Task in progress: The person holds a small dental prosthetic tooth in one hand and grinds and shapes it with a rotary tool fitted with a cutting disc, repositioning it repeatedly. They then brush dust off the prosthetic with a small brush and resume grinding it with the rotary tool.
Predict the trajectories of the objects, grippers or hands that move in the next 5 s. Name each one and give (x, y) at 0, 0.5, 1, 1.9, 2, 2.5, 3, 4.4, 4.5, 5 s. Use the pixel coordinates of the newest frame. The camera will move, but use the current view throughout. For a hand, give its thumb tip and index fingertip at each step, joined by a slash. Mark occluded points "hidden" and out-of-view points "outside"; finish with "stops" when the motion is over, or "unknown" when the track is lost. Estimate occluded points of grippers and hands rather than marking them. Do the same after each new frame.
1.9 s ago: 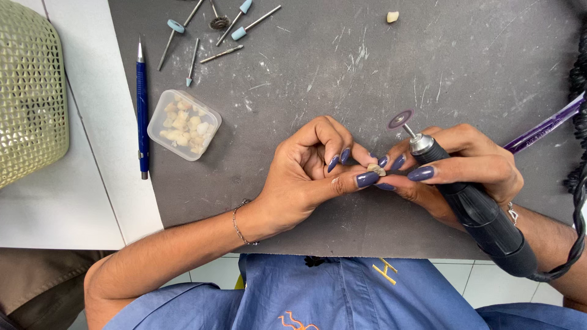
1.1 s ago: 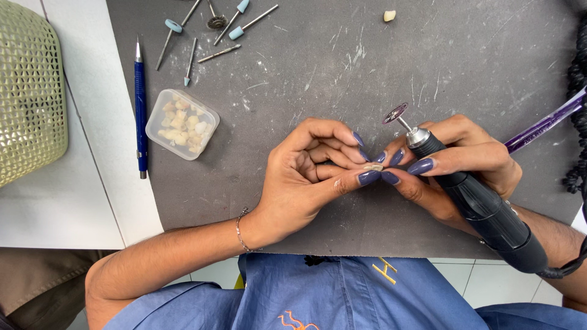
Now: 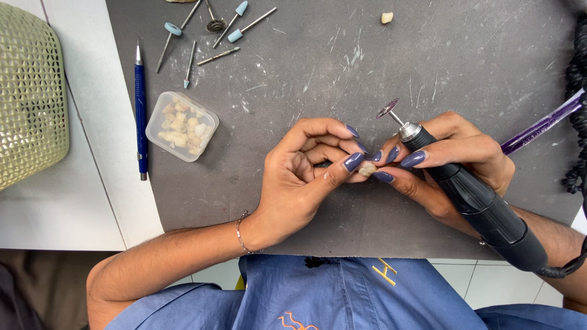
small ivory dental prosthetic: (367, 170) (376, 170) (378, 173) (380, 171) (380, 170) (379, 173) (377, 169) stops
left hand: (348, 163)/(347, 132) (351, 172)/(349, 138) (349, 170)/(347, 132) (353, 174)/(350, 145) (351, 177)/(352, 143) (351, 178)/(354, 151) (355, 176)/(366, 161) (352, 173)/(357, 147) (352, 175)/(355, 147) (355, 179)/(357, 150)
right hand: (388, 177)/(423, 152) (392, 183)/(430, 155) (396, 183)/(430, 165) (398, 181)/(438, 157) (397, 181)/(439, 158) (398, 181)/(436, 157) (402, 178)/(436, 155) stops

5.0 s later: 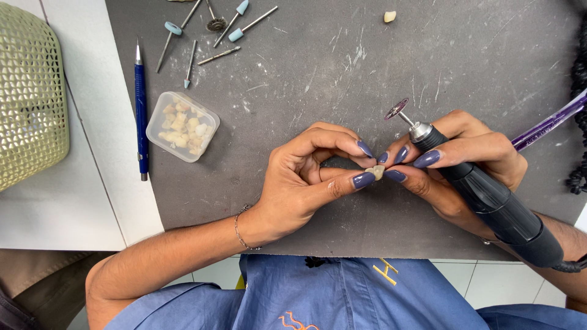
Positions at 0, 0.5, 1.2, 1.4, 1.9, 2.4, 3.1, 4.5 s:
small ivory dental prosthetic: (376, 171) (375, 172) (366, 165) (357, 156) (355, 155) (361, 160) (372, 173) (368, 174)
black rotary tool with cutting disc: (483, 194) (482, 188) (491, 193) (512, 188) (510, 180) (507, 177) (503, 187) (492, 198)
left hand: (356, 179)/(358, 150) (354, 175)/(359, 157) (354, 172)/(357, 158) (343, 165)/(345, 135) (336, 157)/(343, 130) (346, 159)/(346, 144) (356, 167)/(363, 121) (351, 163)/(356, 126)
right hand: (403, 178)/(435, 154) (401, 179)/(427, 148) (432, 190)/(443, 155) (485, 201)/(469, 158) (458, 187)/(460, 163) (451, 192)/(461, 159) (443, 195)/(443, 167) (425, 199)/(433, 174)

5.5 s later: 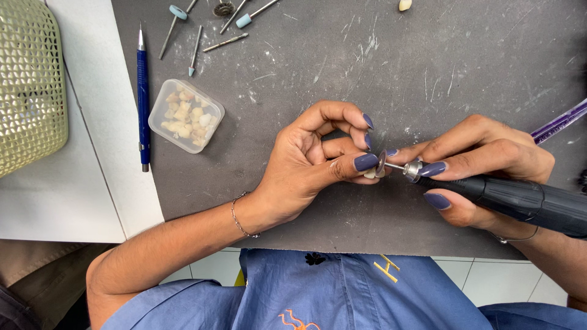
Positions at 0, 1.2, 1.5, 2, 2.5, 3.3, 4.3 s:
black rotary tool with cutting disc: (502, 194) (502, 190) (502, 190) (503, 190) (501, 189) (506, 157) (502, 166)
right hand: (431, 196)/(440, 170) (435, 192)/(439, 171) (433, 193)/(437, 169) (438, 191)/(440, 169) (436, 190)/(438, 171) (457, 168)/(445, 160) (448, 177)/(441, 161)

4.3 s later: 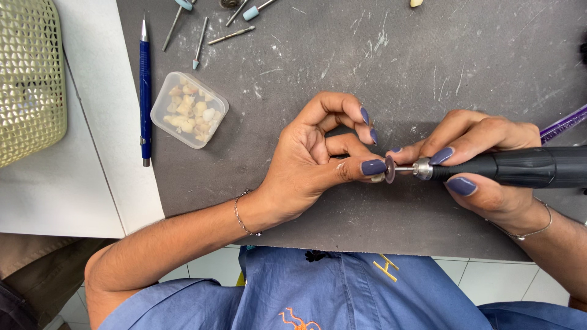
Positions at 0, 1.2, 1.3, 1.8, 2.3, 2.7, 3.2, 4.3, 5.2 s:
left hand: (366, 165)/(357, 123) (364, 164)/(356, 123) (364, 163)/(355, 124) (363, 165)/(354, 124) (363, 163)/(354, 123) (363, 161)/(342, 136) (364, 158)/(322, 153) stops

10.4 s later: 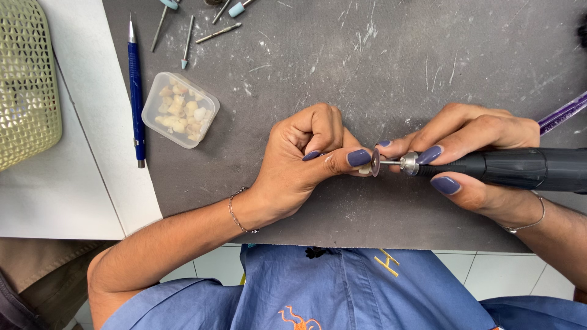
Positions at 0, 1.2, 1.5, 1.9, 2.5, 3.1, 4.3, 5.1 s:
small ivory dental prosthetic: (366, 169) (384, 160) (383, 163) (379, 161) (384, 163) (384, 169) stops
left hand: (358, 153)/(312, 153) (364, 164)/(336, 133) (362, 161)/(344, 130) (363, 155)/(343, 125) (366, 164)/(351, 128) (364, 167)/(353, 129) (365, 166)/(352, 130) (365, 162)/(352, 131)
right hand: (433, 172)/(426, 160) (413, 173)/(450, 131) (399, 172)/(440, 141) (407, 166)/(436, 140) (415, 164)/(446, 132) (413, 166)/(447, 133) (415, 167)/(445, 135) (411, 168)/(440, 132)

